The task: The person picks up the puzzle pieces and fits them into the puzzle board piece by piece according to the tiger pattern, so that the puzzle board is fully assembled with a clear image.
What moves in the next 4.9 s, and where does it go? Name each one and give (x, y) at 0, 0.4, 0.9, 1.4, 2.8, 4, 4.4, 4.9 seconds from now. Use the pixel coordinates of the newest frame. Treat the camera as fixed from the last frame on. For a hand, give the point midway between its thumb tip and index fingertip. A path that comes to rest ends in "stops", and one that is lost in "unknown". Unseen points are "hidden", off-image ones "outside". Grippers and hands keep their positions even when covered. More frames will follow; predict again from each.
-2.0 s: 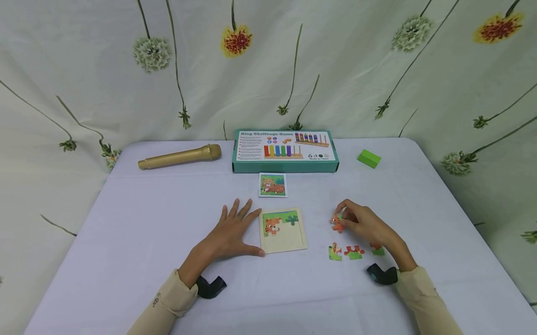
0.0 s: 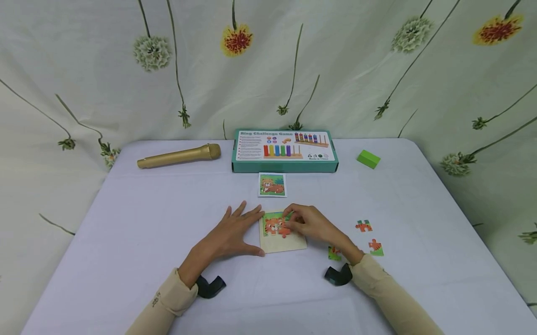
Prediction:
right hand: (274, 221) (271, 221) (270, 221) (271, 221) (270, 223) (270, 222) (280, 219) (312, 209)

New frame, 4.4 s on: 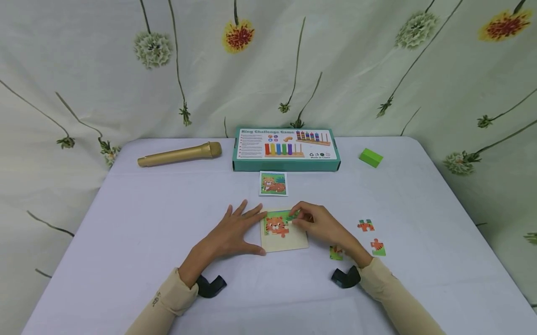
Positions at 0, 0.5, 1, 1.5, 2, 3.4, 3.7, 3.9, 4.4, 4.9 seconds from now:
orange and teal puzzle piece: (366, 225) (366, 225) (366, 225) (366, 225) (365, 224) (359, 216) (346, 215) (339, 215) (321, 218) (305, 220)
right hand: (281, 218) (314, 208) (344, 208) (355, 220) (352, 225) (348, 215) (334, 213) (329, 213) (312, 217) (298, 217)

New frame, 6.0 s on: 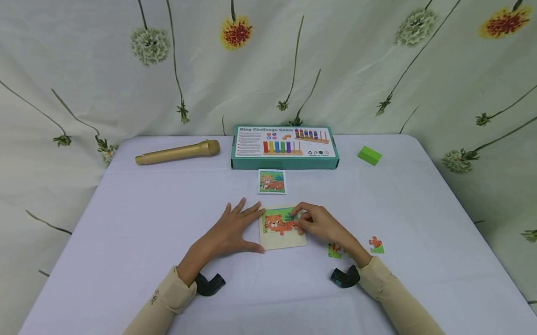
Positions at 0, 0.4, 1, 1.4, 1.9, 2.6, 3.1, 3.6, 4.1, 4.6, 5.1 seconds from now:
right hand: (282, 219) (282, 219) (282, 220) (282, 219) (282, 220) (281, 221) (281, 220) (283, 220) (283, 220) (292, 224) (316, 235)

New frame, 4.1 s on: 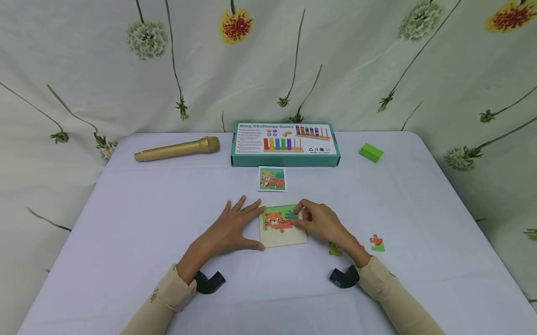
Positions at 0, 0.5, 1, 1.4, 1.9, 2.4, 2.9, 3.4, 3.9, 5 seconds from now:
green corner puzzle piece with tiger paw: (335, 249) (335, 249) (335, 249) (335, 249) (335, 248) (334, 247) (333, 245) (330, 240) (327, 238) (304, 229)
right hand: (283, 218) (292, 222) (316, 233) (324, 241) (323, 248) (321, 248) (320, 247) (316, 241) (312, 237) (293, 224)

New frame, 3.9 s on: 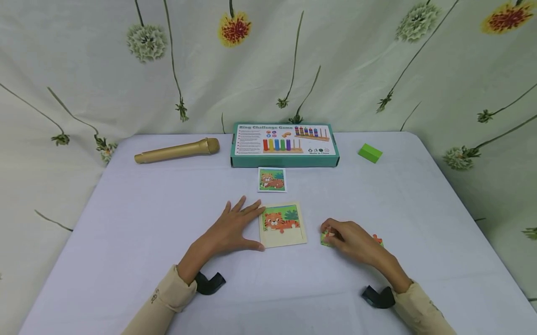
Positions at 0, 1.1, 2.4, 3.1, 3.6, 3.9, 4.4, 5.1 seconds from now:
green corner puzzle piece with tiger paw: (326, 237) (303, 229) (274, 235) stops
right hand: (312, 237) (293, 224) (261, 231) (259, 230) (260, 231) stops

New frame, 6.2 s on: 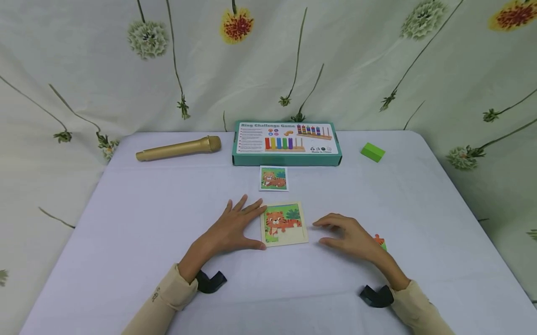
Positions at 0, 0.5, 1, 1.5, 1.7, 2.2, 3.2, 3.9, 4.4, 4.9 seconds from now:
orange and green edge puzzle piece: (356, 248) (356, 248) (356, 248) (355, 246) (353, 244) (342, 237) (314, 227) (295, 230) (287, 233) (283, 228)
right hand: (306, 234) (333, 238) (342, 248) (343, 247) (340, 245) (328, 240) (303, 225) (285, 230) (278, 230) (275, 225)

